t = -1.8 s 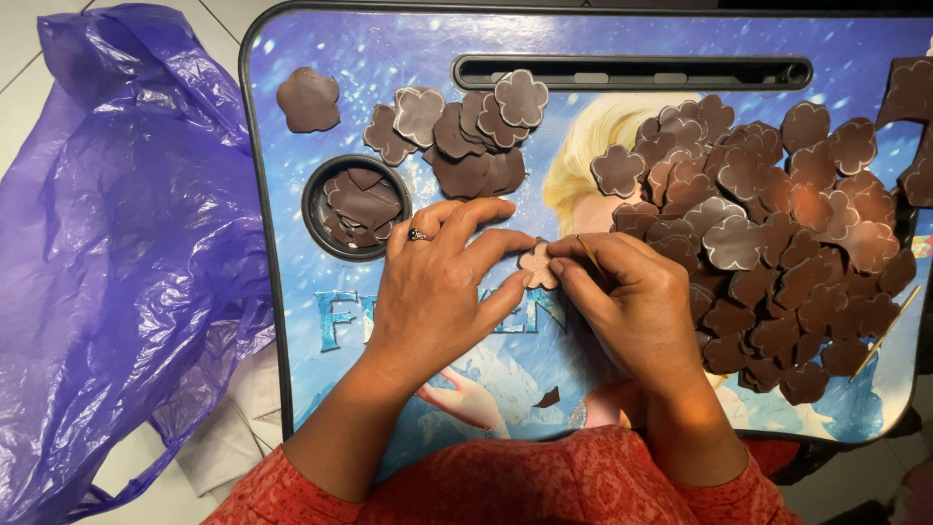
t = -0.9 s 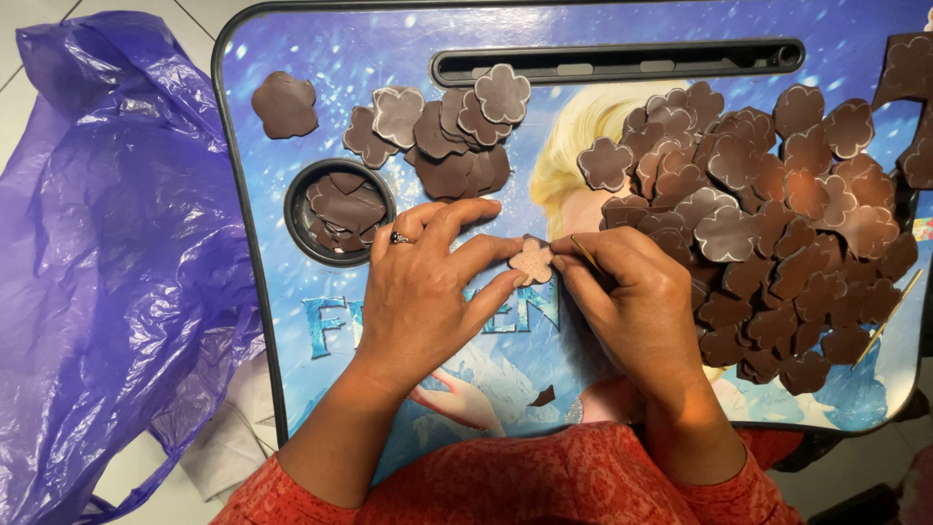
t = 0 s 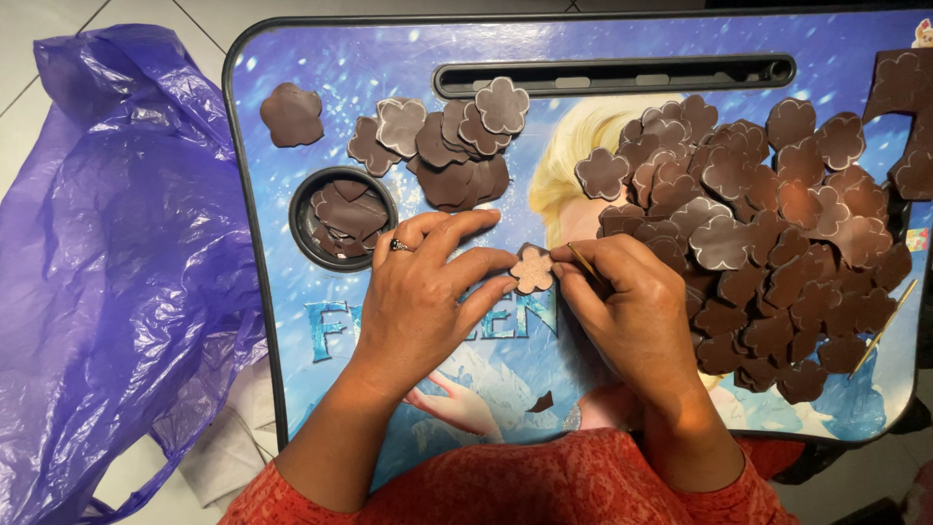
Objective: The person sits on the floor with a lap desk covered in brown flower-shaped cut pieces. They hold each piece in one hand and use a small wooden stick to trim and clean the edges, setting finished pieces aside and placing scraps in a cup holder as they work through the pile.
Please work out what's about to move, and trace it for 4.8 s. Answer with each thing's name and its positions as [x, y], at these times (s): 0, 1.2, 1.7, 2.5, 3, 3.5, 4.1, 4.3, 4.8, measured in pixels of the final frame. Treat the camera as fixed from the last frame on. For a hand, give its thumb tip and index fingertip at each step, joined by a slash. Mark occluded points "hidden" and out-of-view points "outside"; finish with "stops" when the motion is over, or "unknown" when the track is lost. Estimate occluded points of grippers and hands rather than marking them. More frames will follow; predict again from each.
tan flower-shaped template: [532, 270] [535, 270] [535, 264] [519, 261] stops
thin wooden stick: [586, 264] [589, 260] [583, 260] [579, 302] [546, 293] [544, 298] [546, 307] [549, 304] [549, 291]
brown flower piece: [529, 255] [534, 253] [531, 250] [518, 255] stops
left hand: [510, 287]/[506, 264] [514, 278]/[508, 265] [516, 284]/[534, 245] [500, 333]/[498, 302] [493, 350]/[489, 309] [511, 366]/[493, 319] [501, 354]/[489, 321] [504, 351]/[494, 316] [504, 361]/[497, 302]
right hand: [560, 266]/[562, 249] [568, 270]/[565, 248] [548, 275]/[563, 246] [537, 289]/[528, 274] [500, 278]/[502, 272] [502, 283]/[501, 275] [503, 283]/[500, 272] [510, 282]/[509, 276] [509, 273]/[507, 267]

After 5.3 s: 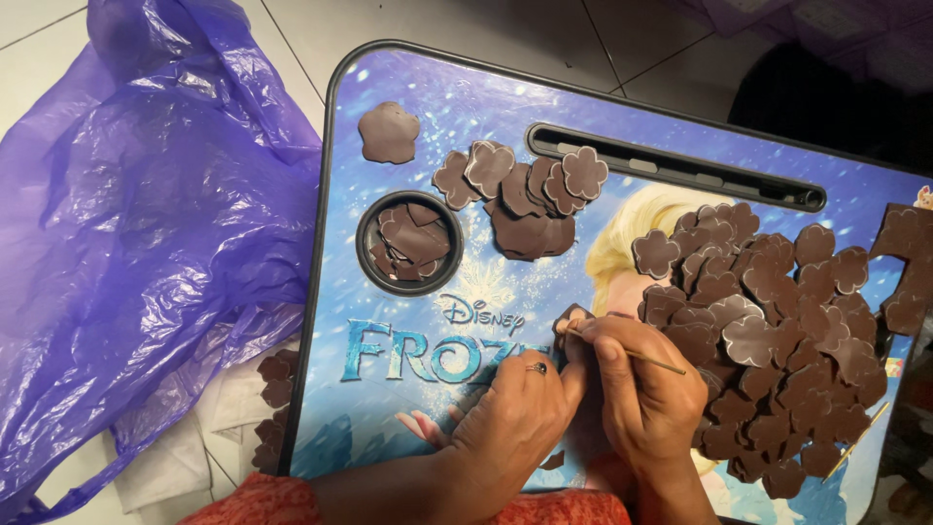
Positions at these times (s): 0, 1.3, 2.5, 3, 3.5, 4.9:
tan flower-shaped template: [573, 324] [577, 325] [602, 334] [602, 337] stops
thin wooden stick: [633, 353] [650, 343] [663, 369] [664, 378] [662, 391] [638, 402]
brown flower piece: [570, 316] [576, 318] [597, 326] [598, 329] stops
left hand: [534, 410]/[550, 350] [551, 384]/[572, 324] [591, 353]/[593, 334] [598, 357]/[591, 335] [592, 356]/[589, 342] [583, 356]/[577, 346]
right hand: [606, 331]/[596, 326] [622, 321]/[620, 318] [635, 349]/[636, 345] [636, 356]/[636, 351] [631, 371]/[625, 366] [596, 377]/[601, 371]

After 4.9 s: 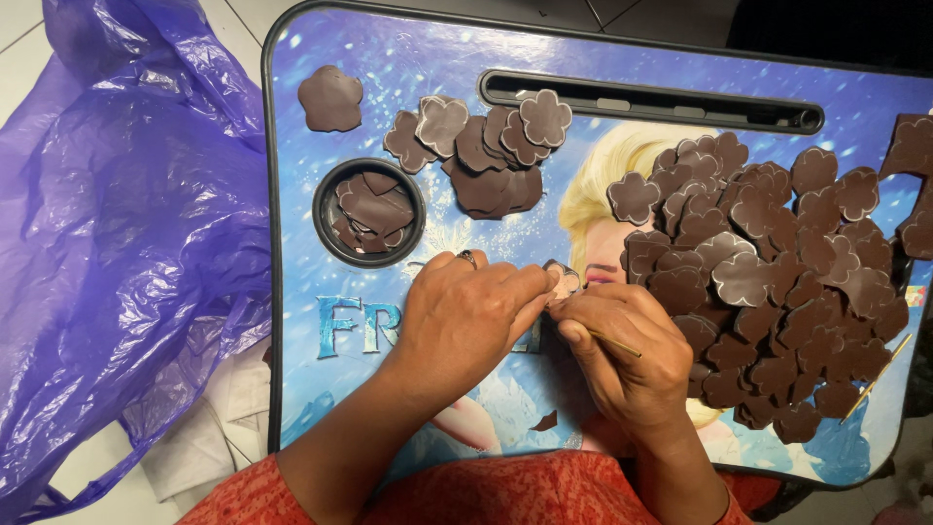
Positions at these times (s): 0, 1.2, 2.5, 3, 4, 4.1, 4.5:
tan flower-shaped template: [563, 283] [548, 280] [543, 281] [546, 282] [519, 262] [524, 265] [570, 295]
thin wooden stick: [604, 337] [584, 320] [618, 292] [646, 295] [606, 312] [602, 316] hidden
brown flower piece: [560, 274] [545, 275] [541, 277] [543, 279] [580, 309] [580, 314] [755, 334]
left hand: [547, 298]/[539, 287] [519, 377]/[503, 355] [534, 349]/[535, 289] [551, 341]/[545, 285] [518, 264]/[508, 240] [521, 265]/[517, 240] [560, 292]/[564, 260]
right hand: [559, 317]/[564, 310] [546, 297]/[549, 297] [584, 270]/[577, 266] [626, 273]/[608, 268] [579, 330]/[611, 290] [572, 335]/[605, 296] [785, 357]/[806, 334]

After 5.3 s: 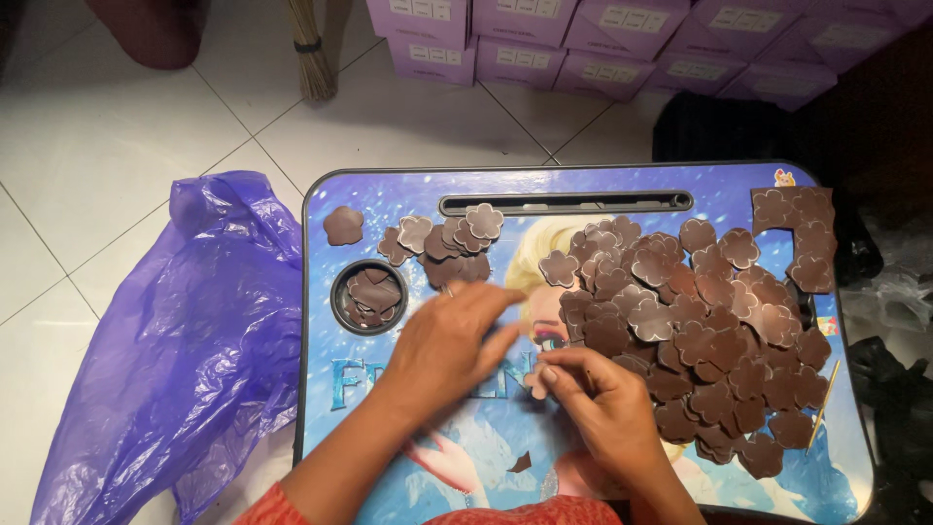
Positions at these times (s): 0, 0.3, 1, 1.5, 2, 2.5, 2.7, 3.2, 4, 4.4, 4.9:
tan flower-shaped template: [536, 382] [534, 401] [560, 361] [502, 330] [485, 324] [492, 323] [492, 324] [493, 325] [495, 325] [498, 324] [501, 330]
thin wooden stick: hidden hidden [633, 363] hidden hidden hidden [533, 332] [532, 334] [529, 338] [537, 344] [549, 355]
brown flower piece: hidden hidden [503, 332] [485, 324] [483, 324] [493, 325] [493, 325] [493, 323] [494, 321] [498, 325] [498, 329]
small stack of brown flower pieces: [449, 245] [446, 243] [411, 261] stops
left hand: [517, 325]/[514, 302] [494, 258]/[488, 234] [489, 329]/[486, 293] [476, 345]/[477, 309] [467, 339]/[463, 314] [480, 340]/[468, 325] [481, 342]/[472, 327] [476, 333]/[472, 318] [481, 336]/[472, 318] [484, 337]/[490, 312] [483, 380]/[493, 345]
right hand: [548, 376]/[542, 365] [544, 387]/[535, 383] [579, 360]/[574, 345] [517, 326]/[516, 315] [500, 320]/[503, 308] [521, 314]/[524, 295] [509, 339]/[513, 311] [508, 344]/[512, 315] [508, 344]/[511, 313] [558, 315]/[553, 304] [514, 337]/[511, 334]

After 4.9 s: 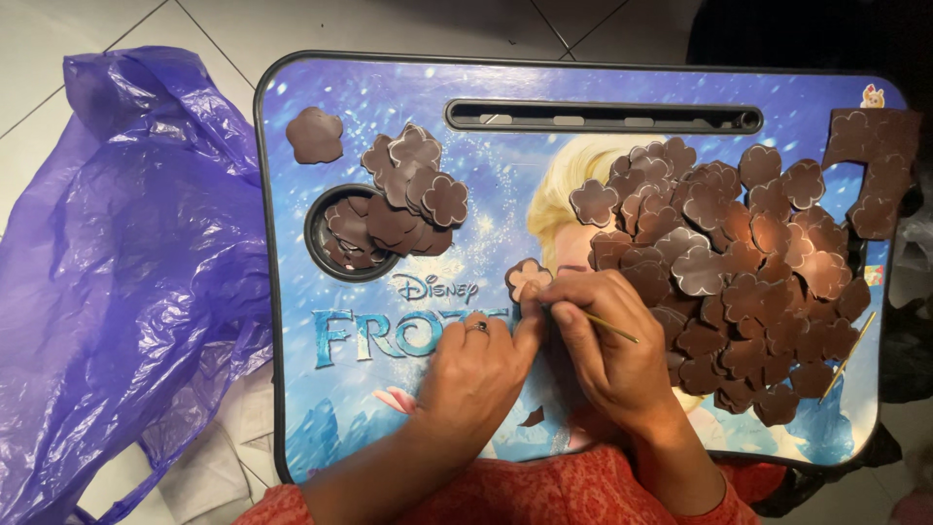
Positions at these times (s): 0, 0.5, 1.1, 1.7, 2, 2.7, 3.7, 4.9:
tan flower-shaped template: [531, 281] [518, 278] [517, 277] [515, 275] [513, 274] [514, 274] [525, 281] [520, 282]
thin wooden stick: [605, 325] [560, 314] [564, 305] [566, 292] [568, 283] [581, 288] [587, 310] [579, 320]
left hand: [507, 340]/[520, 300] [497, 347]/[502, 316] [495, 349]/[505, 301] [495, 344]/[506, 289] [497, 342]/[506, 281] [498, 328]/[511, 273] [499, 309]/[521, 282] [492, 300]/[518, 284]
right hand: [560, 300]/[554, 295] [515, 294]/[517, 292] [519, 286]/[520, 287] [521, 271]/[523, 272] [530, 263]/[532, 267] [548, 269]/[549, 272] [552, 290]/[554, 294] [540, 300]/[536, 305]

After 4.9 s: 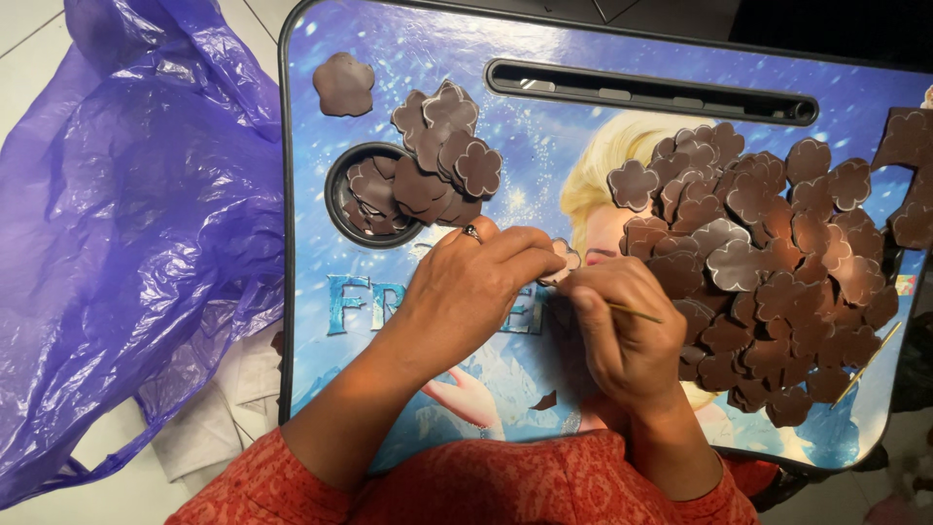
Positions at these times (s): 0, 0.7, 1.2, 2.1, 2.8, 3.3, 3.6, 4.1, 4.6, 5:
tan flower-shaped template: [560, 261] [549, 248] [530, 218] [572, 286] [538, 291] [526, 297] [535, 301] [552, 306] [578, 294] [631, 251]
thin wooden stick: [620, 306] [595, 284] [579, 269] [661, 206] [568, 274] [566, 273] [572, 276] [577, 282] [619, 280] hidden
white-outlined brown flower piece: [633, 185] [633, 185] [633, 185] [610, 199] [538, 234] [221, 319] hidden hidden hidden hidden
left hand: [527, 279]/[555, 264] [547, 244]/[544, 226] [524, 224]/[512, 210] [572, 266]/[583, 215] [529, 239]/[527, 224] [175, 346]/[166, 320] [191, 382]/[178, 355] [503, 214]/[486, 147] [556, 273]/[568, 251] [536, 296]/[530, 244]
right hand: [580, 283]/[573, 287] [656, 272]/[631, 254] [551, 272]/[577, 235] [638, 205]/[646, 195] [540, 293]/[559, 259] [530, 300]/[550, 263] [538, 303]/[560, 266] [541, 302]/[569, 274] [581, 289]/[600, 268] [647, 250]/[658, 235]

